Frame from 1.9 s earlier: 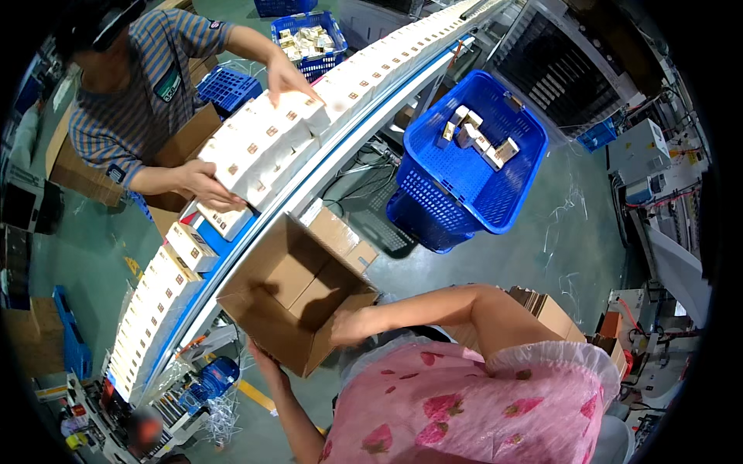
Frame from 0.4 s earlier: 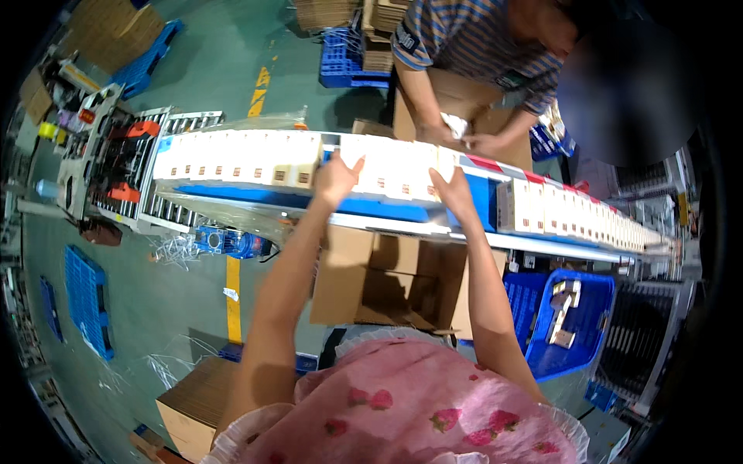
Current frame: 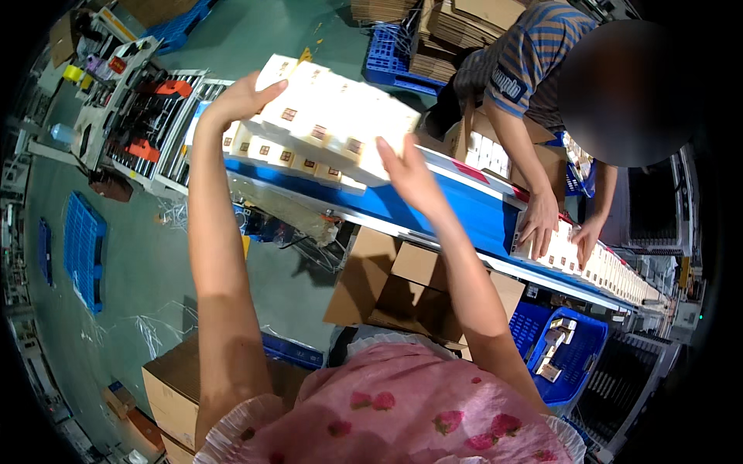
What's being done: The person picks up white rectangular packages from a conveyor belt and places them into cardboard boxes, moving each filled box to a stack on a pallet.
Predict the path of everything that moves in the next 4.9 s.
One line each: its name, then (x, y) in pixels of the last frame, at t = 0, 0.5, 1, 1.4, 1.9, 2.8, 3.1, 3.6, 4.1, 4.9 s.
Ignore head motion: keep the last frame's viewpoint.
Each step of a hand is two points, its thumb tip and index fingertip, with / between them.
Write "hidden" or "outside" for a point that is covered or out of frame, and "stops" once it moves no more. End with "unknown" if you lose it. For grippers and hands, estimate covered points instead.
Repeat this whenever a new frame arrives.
bunch of white packages: (337, 116) (371, 150) (448, 190) (435, 311) (421, 304) (417, 305) (420, 307) (417, 312) (426, 299) (426, 299)
small bunch of white packages: (211, 130) (211, 130) (211, 130) (211, 130) (211, 130) (211, 130) (211, 130) (211, 130) (211, 130) (309, 145)
left hand: (290, 83)/(274, 87) (312, 136)/(319, 138) (355, 178)/(355, 167) (388, 309)/(385, 301) (413, 274)/(404, 266) (388, 330)/(385, 326) (408, 298)/(407, 291) (407, 287)/(412, 274) (265, 173)/(267, 152) (275, 125)/(277, 129)
right hand: (381, 145)/(388, 149) (450, 150)/(429, 147) (516, 206)/(502, 192) (478, 314)/(466, 310) (449, 310)/(451, 315) (398, 303)/(396, 303) (441, 300)/(447, 298) (432, 286)/(435, 279) (441, 284)/(442, 282) (425, 337)/(423, 333)

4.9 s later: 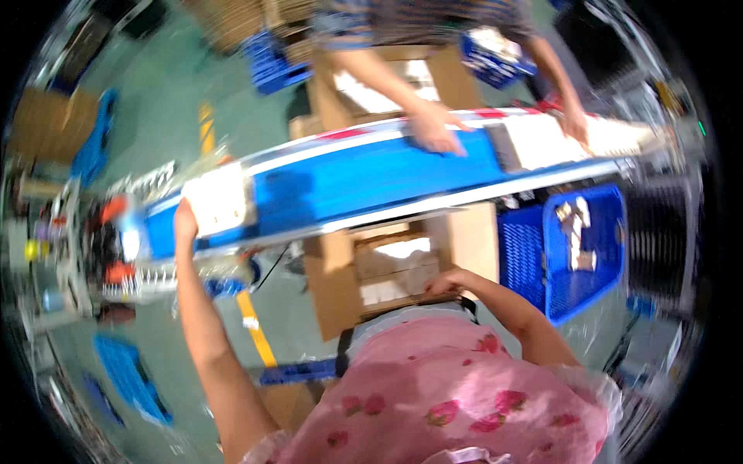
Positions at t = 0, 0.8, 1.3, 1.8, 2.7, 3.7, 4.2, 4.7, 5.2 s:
small bunch of white packages: (219, 200) (251, 181) (480, 130) (473, 133) (446, 112) hidden hidden hidden hidden
bunch of white packages: hidden hidden hidden (504, 132) (496, 109) (461, 190) (411, 281) (406, 284) (412, 272)
left hand: (183, 204)/(190, 203) (213, 173)/(224, 174) (449, 132)/(433, 123) (485, 160)/(478, 120) (450, 115)/(437, 106) (348, 220)/(342, 204) (373, 269)/(369, 262) (374, 250)/(364, 244) (379, 270)/(365, 256)
right hand: (425, 300)/(425, 295) (414, 283)/(409, 282) (466, 238)/(464, 240) (508, 160)/(515, 144) (531, 107)/(533, 99) (544, 160)/(518, 137) (448, 246)/(444, 245) (432, 247)/(426, 247) (433, 248)/(437, 244)

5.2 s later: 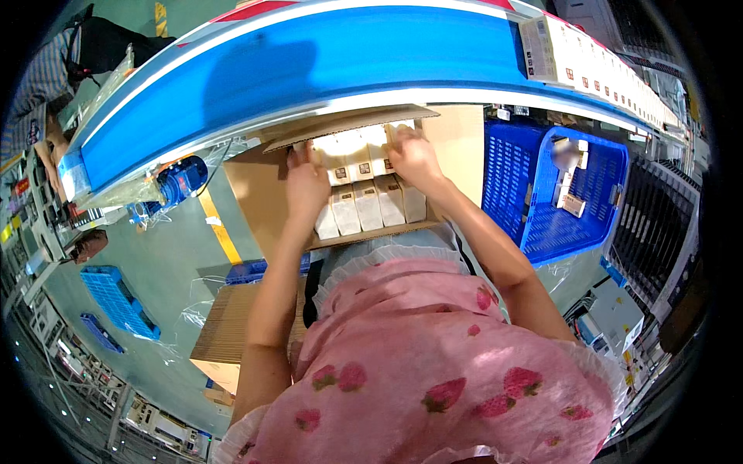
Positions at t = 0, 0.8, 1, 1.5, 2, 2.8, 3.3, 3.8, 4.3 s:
bunch of white packages: (366, 174) (369, 200) (368, 200) (360, 189) (360, 189) (360, 189) hidden hidden hidden
bunch of white packages: (560, 55) (560, 55) (560, 55) (503, 33) (603, 65) (446, 109) (365, 173) (363, 177) hidden
left hand: (324, 170)/(311, 151) (344, 157)/(331, 153) (341, 136)/(332, 130) (418, 29)/(406, 20) (532, 30)/(518, 20) (269, 129)/(264, 95) (290, 165)/(287, 161) (343, 155)/(340, 135) (355, 194)/(348, 165)
right hand: (393, 150)/(400, 146) (370, 151)/(376, 137) (355, 134)/(356, 122) (537, 46)/(541, 54) (620, 53)/(612, 52) (543, 73)/(503, 54) (441, 134)/(440, 140) (424, 202)/(425, 200) (457, 163)/(469, 168)

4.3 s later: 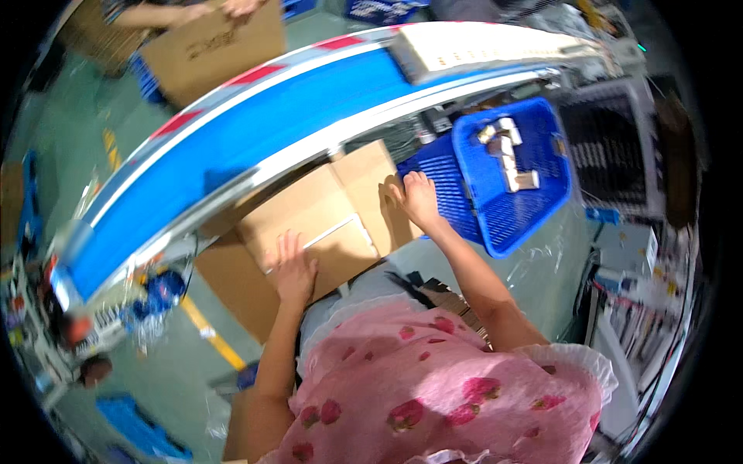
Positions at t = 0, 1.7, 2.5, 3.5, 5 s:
cardboard box: (319, 232) (271, 280) (149, 346) (65, 293) hidden
left hand: (316, 259)/(299, 234) (209, 308)/(215, 299) (115, 354)/(123, 355) (64, 287)/(58, 288) (258, 354)/(262, 345)
right hand: (393, 196)/(406, 196) (313, 202)/(314, 202) (171, 316)/(168, 320) (64, 276)/(70, 273) (328, 408)/(329, 406)

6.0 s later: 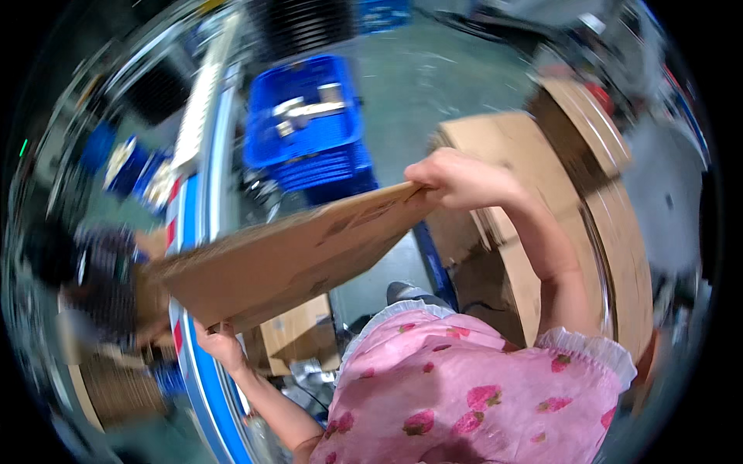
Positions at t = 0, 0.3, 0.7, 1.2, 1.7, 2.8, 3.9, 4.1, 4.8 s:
cardboard box: (290, 258) (241, 282) (232, 283) (248, 281) (265, 281) (276, 286) (292, 265) (281, 277) (289, 280)
left hand: (219, 307)/(212, 303) (236, 326)/(230, 326) (237, 306)/(208, 311) (300, 307)/(292, 304) (301, 312)/(278, 303) (285, 286)/(265, 294) (301, 333)/(303, 333) (289, 315)/(278, 330) (307, 335)/(300, 352)
right hand: (430, 197)/(426, 190) (251, 227)/(253, 212) (212, 273)/(219, 264) (211, 259)/(207, 260) (241, 220)/(241, 219) (260, 257)/(257, 256) (338, 255)/(337, 255) (336, 261)/(335, 259) (300, 238)/(292, 231)

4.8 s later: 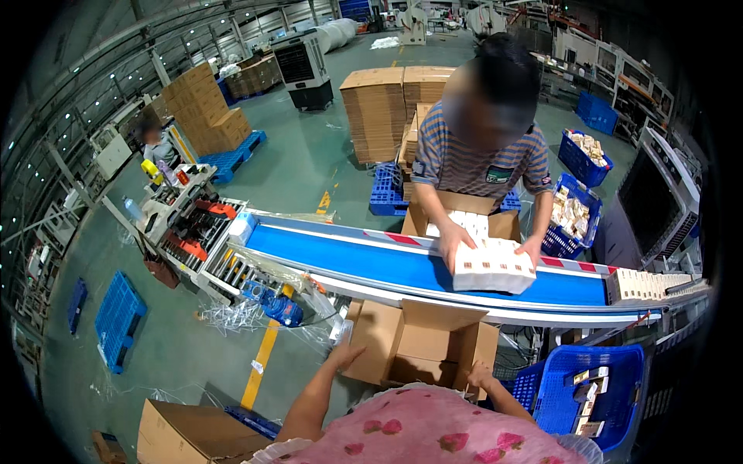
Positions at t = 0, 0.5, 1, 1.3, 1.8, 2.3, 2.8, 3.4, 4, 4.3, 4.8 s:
cardboard box: (432, 348) (435, 348) (444, 348) (428, 346) (417, 340) (406, 335) (403, 328) (412, 332) stops
left hand: (368, 350)/(358, 335) (392, 372)/(385, 357) (401, 367)/(402, 359) (389, 366)/(389, 355) (372, 362)/(371, 353) (373, 360)/(369, 357) (365, 354)/(362, 351) stops
right hand: (466, 372)/(478, 365) (470, 374)/(475, 363) (474, 377)/(479, 371) (464, 377)/(466, 375) (450, 379)/(453, 383) unknown

